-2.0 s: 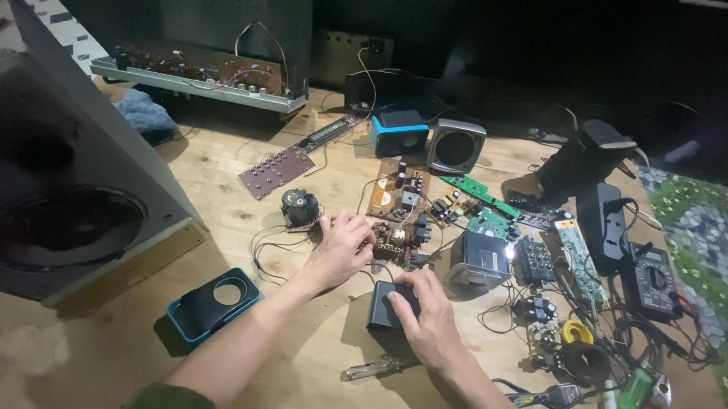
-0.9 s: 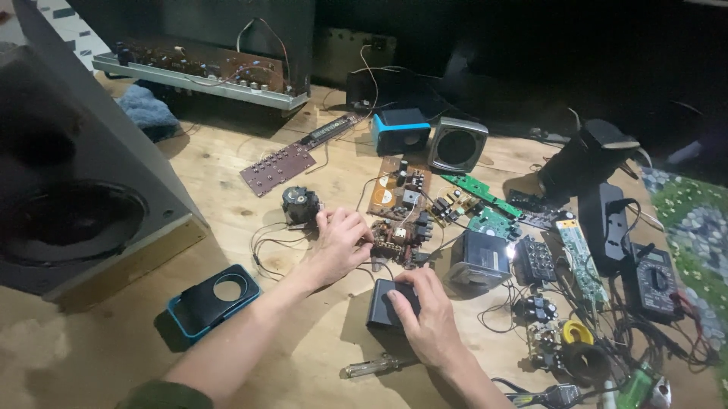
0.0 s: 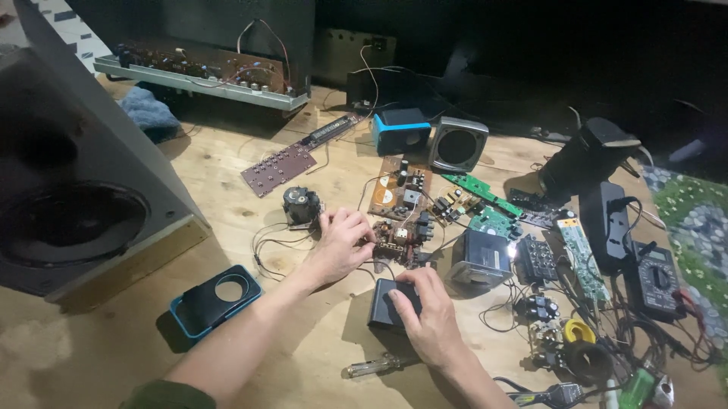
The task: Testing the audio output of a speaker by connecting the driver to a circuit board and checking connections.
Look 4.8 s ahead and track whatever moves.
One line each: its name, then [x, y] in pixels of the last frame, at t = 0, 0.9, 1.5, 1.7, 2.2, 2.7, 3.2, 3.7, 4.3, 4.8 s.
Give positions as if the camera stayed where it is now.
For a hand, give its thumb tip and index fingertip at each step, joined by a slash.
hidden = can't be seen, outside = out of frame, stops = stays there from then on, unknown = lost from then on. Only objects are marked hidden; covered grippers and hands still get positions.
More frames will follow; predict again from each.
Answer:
thin black speaker wire: [374, 262] [374, 262] [374, 262] [369, 242] [375, 245] [378, 261] [376, 261] [365, 259] [372, 260] [372, 261]
left hand: [370, 246]/[371, 242] [373, 245]/[380, 239] [393, 283]/[395, 272] [389, 273]/[392, 263] [382, 275]/[390, 262] [382, 269]/[385, 263] [369, 267]/[382, 265] [351, 237]/[355, 232] [369, 266]/[376, 261] [362, 270]/[383, 262]
right hand: [395, 295]/[399, 281] [440, 273]/[442, 263] [443, 296]/[435, 288] [444, 288]/[433, 279] [430, 277]/[424, 260] [434, 287]/[422, 276] stops

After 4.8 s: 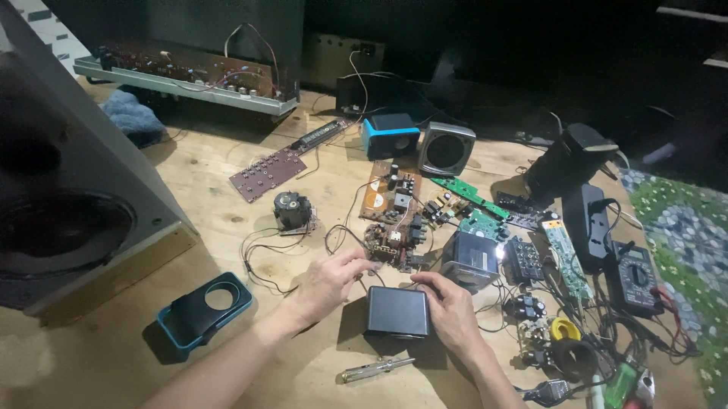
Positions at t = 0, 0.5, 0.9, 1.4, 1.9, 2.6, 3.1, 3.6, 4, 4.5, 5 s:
thin black speaker wire: [364, 265] [364, 272] [363, 275] [360, 273] [355, 272] [359, 273] [362, 271] [360, 279] [339, 254] [340, 253] [347, 250]
left hand: [355, 275]/[375, 266] [364, 277]/[362, 275] [363, 280]/[356, 280] [361, 275]/[349, 275] [358, 266]/[345, 268] [361, 273]/[346, 274] [367, 279]/[371, 272] [366, 283]/[368, 281] [367, 285]/[364, 284] [369, 285]/[373, 283] [371, 286]/[366, 286]

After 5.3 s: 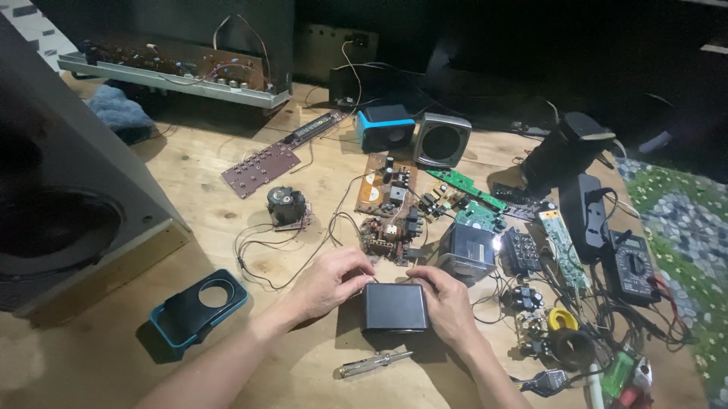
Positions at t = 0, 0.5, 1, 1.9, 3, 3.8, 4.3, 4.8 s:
clear tester screwdriver: [374, 362] [374, 362] [374, 362] [374, 362] [374, 362] [374, 362] [387, 360] [388, 354]
thin black speaker wire: [339, 243] [341, 244] [347, 245] [346, 246] [342, 245] [347, 256] stops
left hand: [366, 279]/[370, 274] [366, 280]/[367, 278] [374, 284]/[375, 279] [371, 285]/[371, 283] [372, 275]/[374, 275] [373, 339]/[385, 284] stops
right hand: [418, 284]/[410, 273] [418, 284]/[410, 274] [424, 284]/[414, 276] [422, 284]/[414, 276] [419, 282]/[406, 276] [439, 296]/[432, 271] outside/[346, 377] [356, 402]/[350, 370]

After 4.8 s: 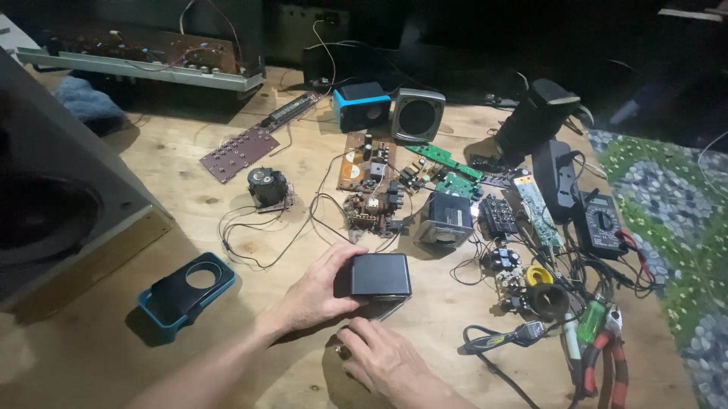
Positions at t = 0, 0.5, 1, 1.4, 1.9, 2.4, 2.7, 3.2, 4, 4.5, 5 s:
right hand: [347, 363]/[340, 334] [348, 364]/[348, 347] [346, 364]/[347, 347] [375, 348]/[365, 326] [427, 236]/[424, 238] [396, 254]/[387, 242] [395, 253]/[387, 244] [396, 251]/[388, 241] [399, 252]/[394, 246] [411, 259]/[423, 269] [415, 255]/[416, 241]

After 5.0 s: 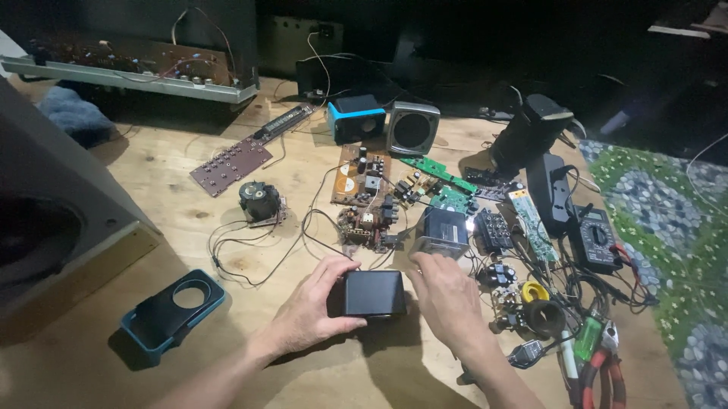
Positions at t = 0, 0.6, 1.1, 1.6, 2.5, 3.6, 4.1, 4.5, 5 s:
left hand: [361, 325]/[360, 264] [362, 326]/[361, 264] [362, 325]/[363, 265] [361, 325]/[363, 266] [367, 325]/[367, 267] [333, 272]/[342, 255] [334, 275]/[345, 252] [327, 268]/[334, 245] [332, 266]/[337, 250]
right hand: [413, 273]/[414, 258] [384, 278]/[379, 262] stops

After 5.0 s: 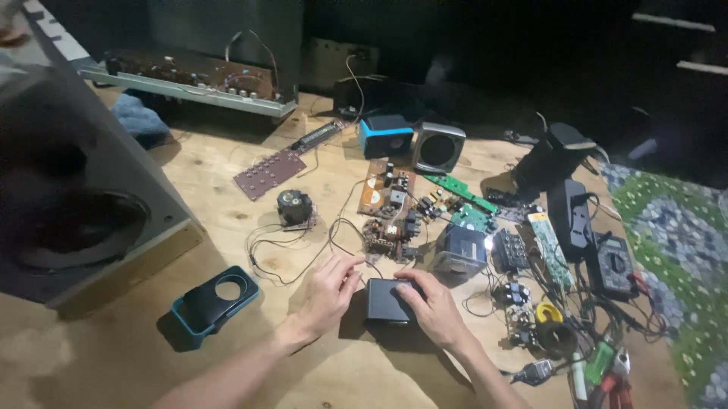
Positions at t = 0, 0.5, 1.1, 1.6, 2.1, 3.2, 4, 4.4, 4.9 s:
clear tester screwdriver: hidden hidden hidden hidden hidden hidden [449, 294] [448, 297] [449, 317]
left hand: [359, 275]/[365, 261] [362, 284]/[374, 274] [364, 288]/[376, 278] [365, 287]/[378, 278] [378, 300]/[382, 274] [390, 331]/[390, 281] [388, 331]/[389, 276] stops
right hand: [401, 290]/[398, 277] [403, 286]/[396, 273] [406, 287]/[399, 277] [406, 286]/[401, 276] [407, 287]/[401, 274] [415, 282]/[407, 271] [441, 300]/[454, 297] [444, 309]/[451, 291] [440, 296]/[446, 303]

